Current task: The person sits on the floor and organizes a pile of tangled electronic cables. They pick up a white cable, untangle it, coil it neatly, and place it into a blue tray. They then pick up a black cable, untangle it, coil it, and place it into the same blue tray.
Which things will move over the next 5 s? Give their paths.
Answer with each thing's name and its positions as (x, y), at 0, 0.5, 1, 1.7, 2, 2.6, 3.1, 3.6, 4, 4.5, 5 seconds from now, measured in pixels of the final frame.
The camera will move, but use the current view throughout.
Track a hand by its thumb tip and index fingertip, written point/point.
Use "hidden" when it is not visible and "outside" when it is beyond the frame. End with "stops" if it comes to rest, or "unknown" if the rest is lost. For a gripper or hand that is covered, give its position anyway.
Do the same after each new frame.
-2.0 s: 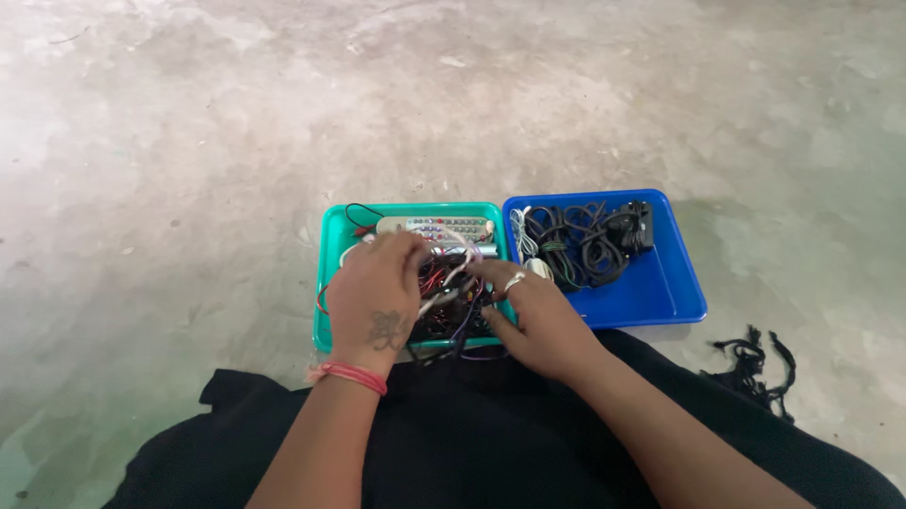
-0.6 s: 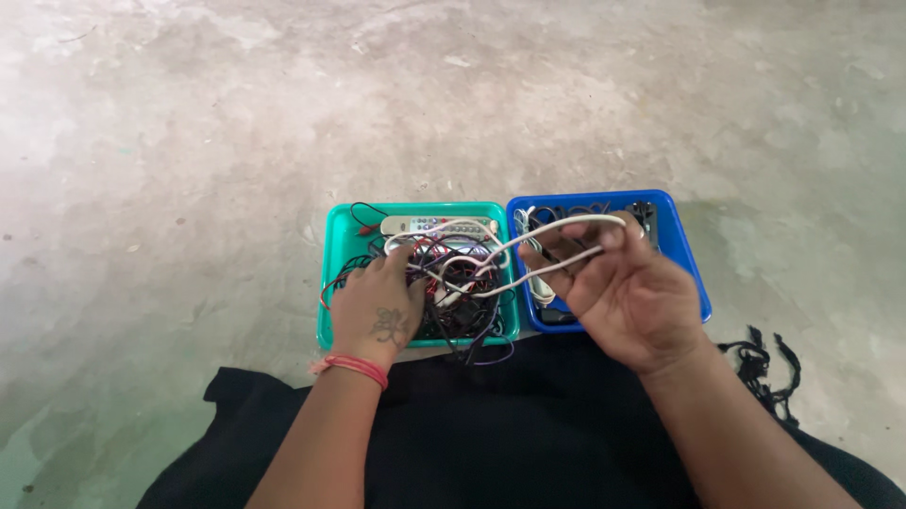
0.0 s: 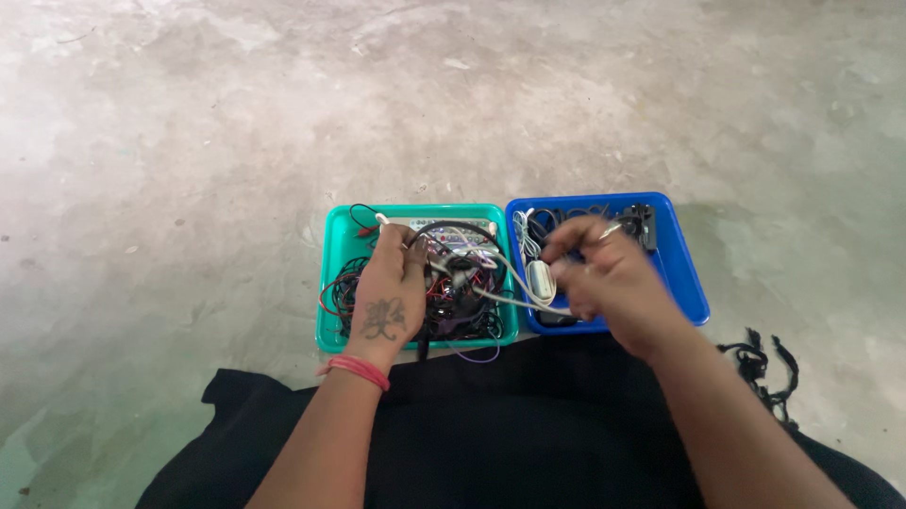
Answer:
white USB cable: (503, 287) (498, 255) (491, 279) (464, 299) (483, 266) (561, 208) (464, 274) (508, 279) (588, 248) (466, 291) (473, 362)
thick black cable: (450, 254) (423, 241) (445, 277) (445, 277) (443, 241) (362, 221) (423, 263) (398, 273) (422, 230) (382, 249) (382, 249)
left hand: (422, 245)/(415, 243) (356, 217)/(362, 218) (398, 258)/(346, 203) (431, 313)/(443, 291) (431, 256)/(427, 252) (320, 208)/(346, 224) (408, 241)/(411, 250) (446, 308)/(430, 288) (419, 248)/(406, 265) (421, 231)/(446, 236) (470, 260)/(480, 283)
right hand: (559, 271)/(558, 251) (558, 233)/(547, 253) (565, 256)/(591, 280) (490, 317)/(491, 301) (511, 275)/(517, 274) (715, 194)/(685, 211) (479, 315)/(490, 254) (505, 286)/(520, 276) (596, 220)/(583, 251) (448, 366)/(461, 320) (536, 257)/(518, 231)

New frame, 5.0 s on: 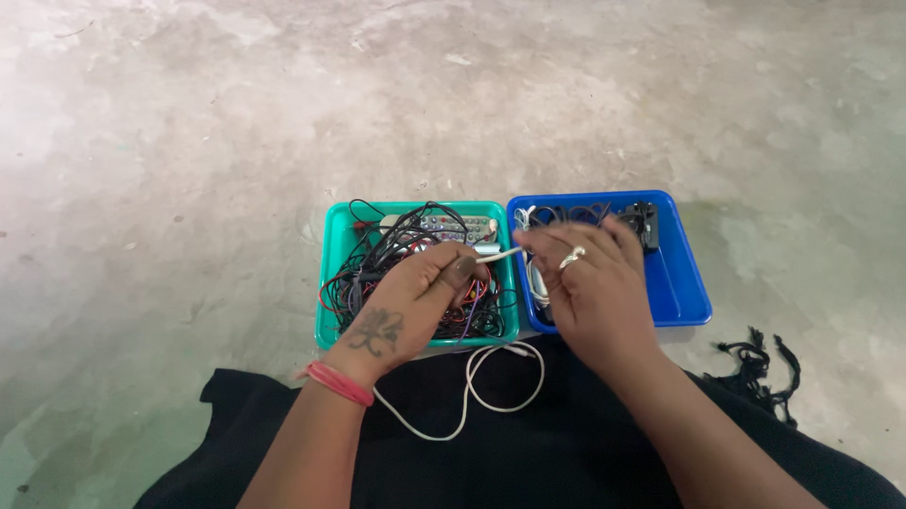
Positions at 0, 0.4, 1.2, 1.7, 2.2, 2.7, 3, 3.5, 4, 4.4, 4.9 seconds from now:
white USB cable: (474, 365) (475, 352) (470, 354) (469, 349) (474, 337) (478, 310) (496, 333) (509, 332) (498, 301) (478, 287) (468, 281)
left hand: (472, 261)/(481, 284) (449, 238)/(475, 247) (478, 258)/(504, 268) (461, 252)/(509, 262) (481, 257)/(516, 277) (419, 228)/(444, 229) (492, 281)/(498, 300) (509, 309)/(514, 321) (468, 256)/(480, 289) (466, 253)/(478, 258) (460, 253)/(482, 265)
right hand: (539, 258)/(521, 232) (497, 291)/(485, 288) (485, 297)/(477, 293) (483, 288)/(478, 314) (490, 282)/(478, 285) (487, 316)/(489, 307) (501, 294)/(506, 285) (514, 289)/(516, 289) (542, 253)/(530, 243) (495, 294)/(488, 270) (502, 332)/(468, 261)

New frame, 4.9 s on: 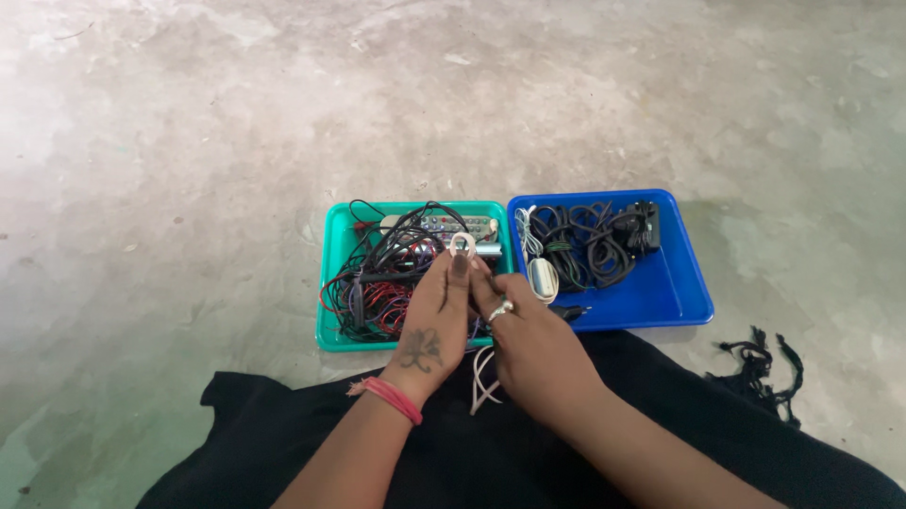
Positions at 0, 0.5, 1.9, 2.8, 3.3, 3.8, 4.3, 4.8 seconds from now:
white USB cable: (470, 283) (434, 247) (519, 289) (465, 254) (462, 252) (435, 270) (467, 312) (497, 318)
left hand: (462, 254)/(485, 266) (433, 246)/(454, 252) (507, 282)/(517, 295) (472, 253)/(477, 260) (464, 249)/(490, 264) (404, 228)/(428, 247) (446, 282)/(456, 294) (507, 337)/(474, 316)
right hand: (505, 333)/(471, 263) (468, 345)/(456, 279) (538, 256)/(548, 247) (495, 317)/(477, 278) (498, 320)/(476, 274) (493, 319)/(489, 257) (503, 327)/(505, 320) (515, 319)/(536, 310)

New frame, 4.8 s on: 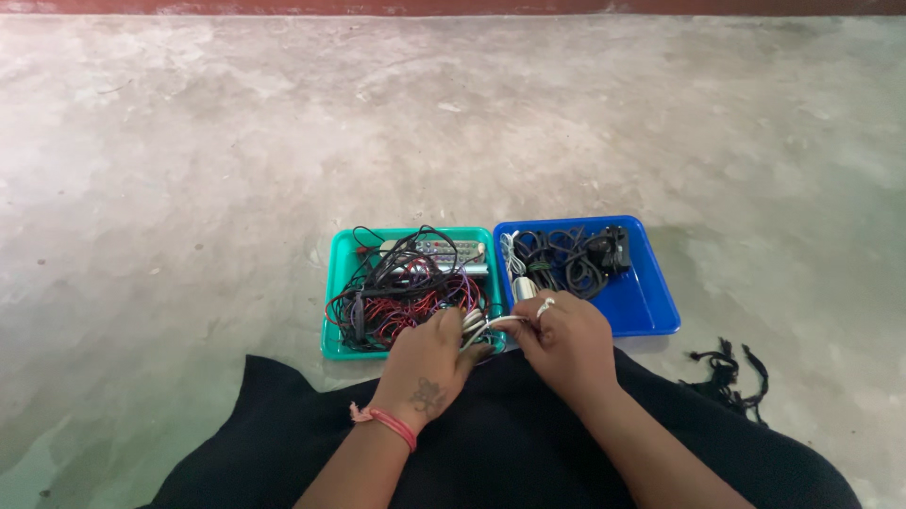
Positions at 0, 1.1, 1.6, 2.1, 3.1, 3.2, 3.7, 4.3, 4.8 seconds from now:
white USB cable: (481, 327) (431, 265) (469, 300) (472, 297) (431, 286) (411, 274) (452, 303) (481, 314) (483, 324)
left hand: (490, 344)/(462, 326) (406, 265)/(425, 293) (456, 293)/(453, 324) (456, 284)/(467, 320) (434, 280)/(456, 302) (413, 263)/(430, 285) (453, 286)/(460, 314) (480, 305)/(491, 319) (491, 343)/(489, 338)
right hand: (497, 326)/(516, 319) (520, 351)/(509, 308) (494, 339)/(515, 270) (523, 297)/(517, 287) (459, 376)/(448, 319) (461, 359)/(443, 319) (490, 322)/(498, 315) (491, 319)/(502, 310) (493, 337)/(500, 328)

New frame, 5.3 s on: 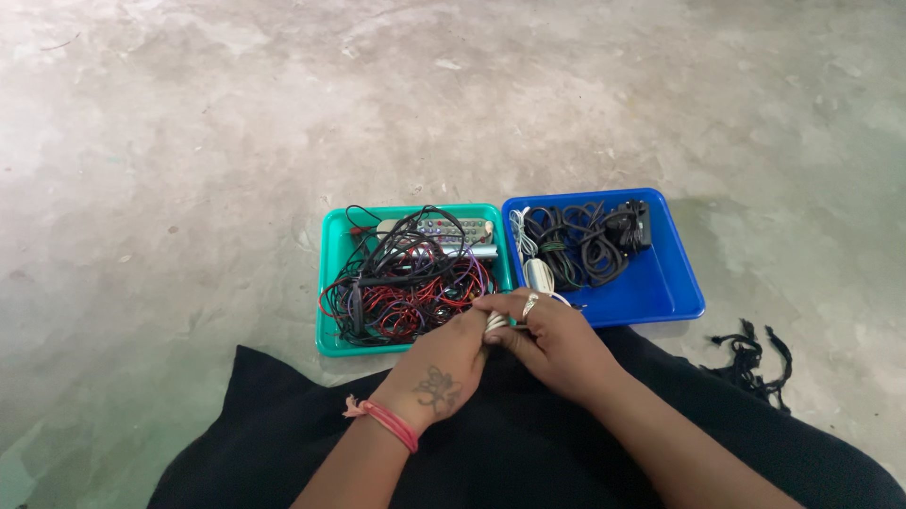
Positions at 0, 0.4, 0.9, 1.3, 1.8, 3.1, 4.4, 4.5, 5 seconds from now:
white USB cable: (497, 325) (501, 319) (505, 348) (509, 321) (451, 274) (419, 275) (495, 322) (498, 327) (507, 340)
left hand: (482, 344)/(482, 317) (488, 342)/(481, 328) (511, 354)/(528, 381) (523, 336)/(529, 355) (450, 273)/(465, 302) (428, 271)/(447, 278) (508, 353)/(513, 358) (507, 357)/(514, 362) (521, 362)/(527, 378)
right hand: (489, 334)/(478, 301) (487, 331)/(495, 313) (501, 333)/(503, 322) (519, 307)/(535, 291) (503, 316)/(505, 265) (479, 351)/(469, 326) (510, 321)/(497, 282) (513, 325)/(492, 291) (514, 331)/(502, 330)

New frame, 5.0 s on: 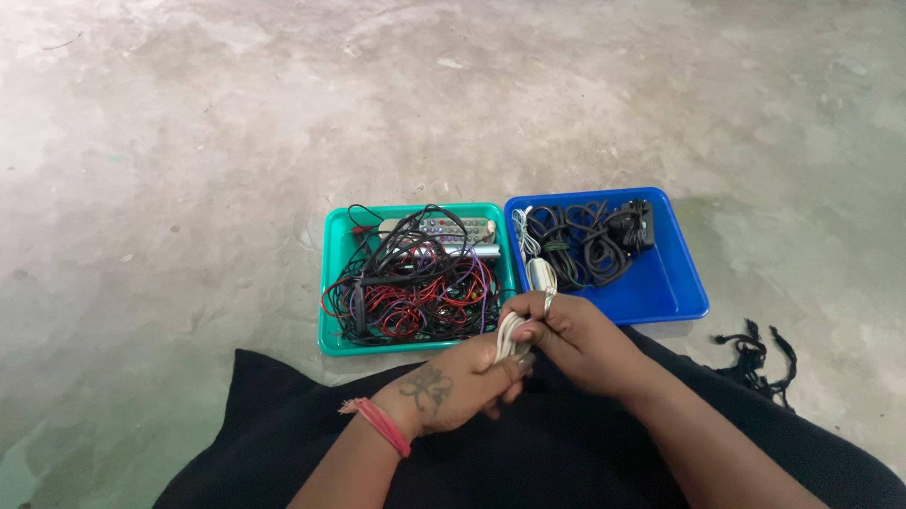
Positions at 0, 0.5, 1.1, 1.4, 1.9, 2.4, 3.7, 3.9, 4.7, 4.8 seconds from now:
white USB cable: (511, 338) (523, 356) (531, 353) (530, 340) (521, 305) (506, 305) (498, 309) (502, 302) (506, 326) (517, 329)
left hand: (525, 360)/(531, 377) (504, 325)/(548, 373) (523, 334)/(555, 375) (542, 345)/(541, 383) (522, 346)/(535, 340) (489, 324)/(480, 323) (475, 337)/(473, 331) (483, 326)/(474, 323) (478, 318)/(496, 331) (496, 342)/(520, 355)
right hand: (518, 329)/(505, 329) (529, 316)/(523, 331) (540, 314)/(532, 321) (540, 314)/(534, 316) (545, 289)/(532, 275) (524, 329)/(519, 319) (485, 335)/(515, 348) (494, 325)/(511, 338) (505, 351)/(501, 340) (514, 351)/(510, 342)

